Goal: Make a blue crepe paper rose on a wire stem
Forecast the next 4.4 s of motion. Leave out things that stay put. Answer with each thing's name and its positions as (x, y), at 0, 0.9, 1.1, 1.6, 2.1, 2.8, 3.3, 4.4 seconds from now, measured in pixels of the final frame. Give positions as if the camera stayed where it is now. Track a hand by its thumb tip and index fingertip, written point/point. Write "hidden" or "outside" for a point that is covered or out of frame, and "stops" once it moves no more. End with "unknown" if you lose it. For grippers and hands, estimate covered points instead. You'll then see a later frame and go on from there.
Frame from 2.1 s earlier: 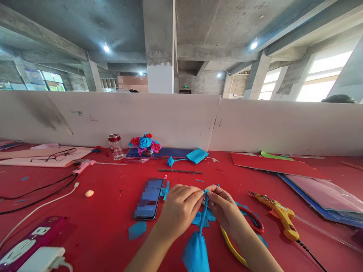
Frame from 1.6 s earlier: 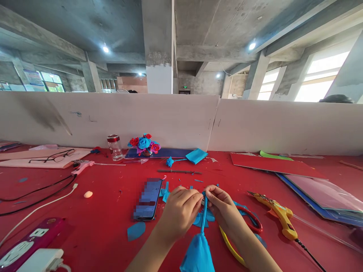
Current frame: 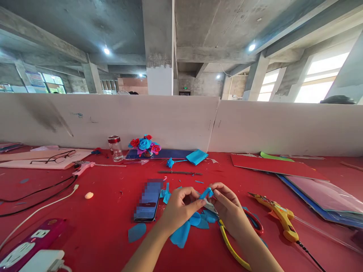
blue crepe paper rose on a stem: (184, 228) (187, 231) (190, 236) (181, 232) (175, 229) (175, 243) (185, 240) (188, 236)
left hand: (206, 200)/(201, 206) (205, 192)/(205, 200) (205, 194)/(205, 204) (202, 194)/(199, 206) (204, 198)/(199, 207) (215, 218)/(211, 229) (211, 201)/(209, 212) (208, 197)/(207, 209)
right hand: (216, 191)/(213, 190) (203, 196)/(203, 193) (203, 196)/(204, 196) (205, 198)/(199, 195) (210, 199)/(203, 195) (222, 207)/(218, 215) (212, 199)/(209, 201) (208, 192)/(208, 203)

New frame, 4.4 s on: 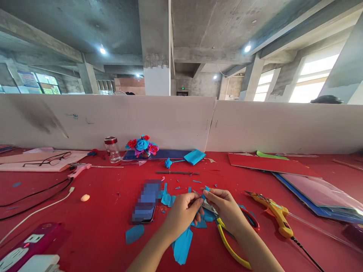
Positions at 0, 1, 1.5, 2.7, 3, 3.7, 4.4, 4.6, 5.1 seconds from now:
blue crepe paper rose on a stem: (185, 236) (189, 231) (182, 229) (174, 194) (172, 196) (179, 184) (178, 170) (181, 169) (190, 165)
left hand: (205, 196)/(204, 209) (207, 202)/(205, 208) (200, 206)/(204, 208) (191, 205)/(194, 208) (192, 205)/(197, 207) (194, 203)/(200, 203) (194, 186)/(199, 189) (194, 188)/(200, 194) (202, 194)/(203, 201)
right hand: (205, 191)/(206, 202) (208, 188)/(208, 192) (202, 190)/(207, 196) (205, 208)/(202, 209) (210, 209)/(201, 206) (207, 204)/(213, 220) (203, 203)/(206, 219) (203, 200)/(204, 222) (202, 199)/(203, 218)

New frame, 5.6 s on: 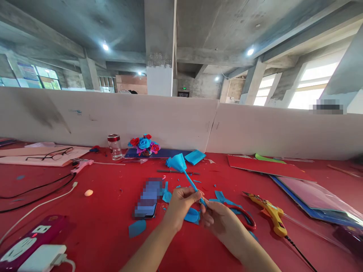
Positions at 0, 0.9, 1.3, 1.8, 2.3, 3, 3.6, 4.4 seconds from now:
blue crepe paper rose on a stem: (181, 167) (184, 169) (183, 167) (185, 167) (187, 167) (189, 168) (182, 169) (178, 162)
left hand: (203, 192)/(204, 199) (206, 193)/(205, 201) (203, 192)/(206, 200) (202, 191)/(204, 199) (204, 194)/(206, 198) (200, 188)/(206, 193) (202, 192)/(204, 199) (193, 186)/(197, 188)
right hand: (206, 197)/(205, 213) (213, 209)/(208, 209) (206, 204)/(207, 211) (201, 202)/(200, 208) (207, 207)/(206, 209) (209, 206)/(210, 213) (215, 204)/(207, 200) (261, 247)/(256, 238)

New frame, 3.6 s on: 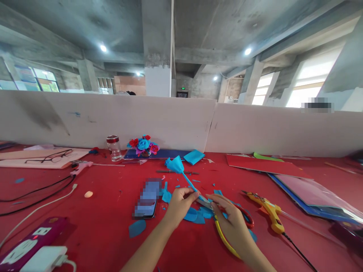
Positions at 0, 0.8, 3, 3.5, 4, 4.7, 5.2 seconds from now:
blue crepe paper rose on a stem: (180, 169) (176, 162) (153, 183) (155, 189) (160, 187) (161, 182) (180, 156)
scissors with yellow and red handles: (225, 224) (225, 224) hidden hidden (200, 215) hidden hidden
left hand: (200, 191)/(202, 198) (191, 185)/(195, 187) (184, 181)/(184, 178) (188, 185)/(188, 182) (190, 185)/(191, 184) (189, 184)/(189, 184) (189, 180)/(193, 180)
right hand: (212, 202)/(205, 198) (259, 243)/(253, 235) unknown

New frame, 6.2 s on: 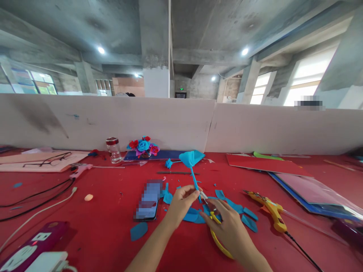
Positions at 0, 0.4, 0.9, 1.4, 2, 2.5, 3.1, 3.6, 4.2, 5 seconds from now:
blue crepe paper rose on a stem: (190, 165) (190, 168) (185, 167) (165, 177) (169, 176) (169, 176) (169, 178) (206, 188) (205, 189) (202, 192)
left hand: (199, 191)/(204, 190) (200, 194)/(205, 192) (193, 186)/(196, 185) (180, 184)/(179, 189) (192, 181)/(192, 184) (198, 209)/(197, 214) (191, 206)/(192, 210) (182, 188)/(183, 190) (196, 190)/(199, 184) (195, 190)/(197, 187)
right hand: (205, 211)/(204, 203) (202, 200)/(202, 211) (207, 197)/(203, 204) (206, 198)/(203, 206) (204, 200)/(201, 208) (193, 179)/(188, 179) (169, 173)/(169, 169) (203, 188)/(196, 183) (205, 193)/(198, 191) (205, 195)/(195, 187)

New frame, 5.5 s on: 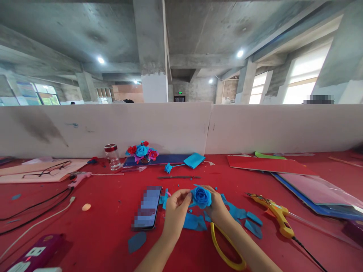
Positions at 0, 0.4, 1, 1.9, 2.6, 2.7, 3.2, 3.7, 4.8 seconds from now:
blue crepe paper rose on a stem: (202, 197) (202, 197) (204, 198) (198, 202) (199, 201) (199, 201) (200, 203) (198, 207) (200, 212)
left hand: (192, 192)/(195, 193) (194, 195)/(192, 191) (191, 191)/(190, 189) (191, 193)/(192, 189) (193, 197)/(196, 195) (193, 198)/(197, 195) (193, 195)/(195, 200) (191, 201)/(199, 198) (194, 196)/(194, 197)
right hand: (203, 202)/(194, 197) (203, 202)/(195, 197) (197, 200)/(198, 204) (201, 204)/(195, 203) (202, 199)/(194, 193) (204, 198)/(195, 191) (201, 202)/(192, 194) (202, 201)/(192, 199) (193, 213)/(193, 213)

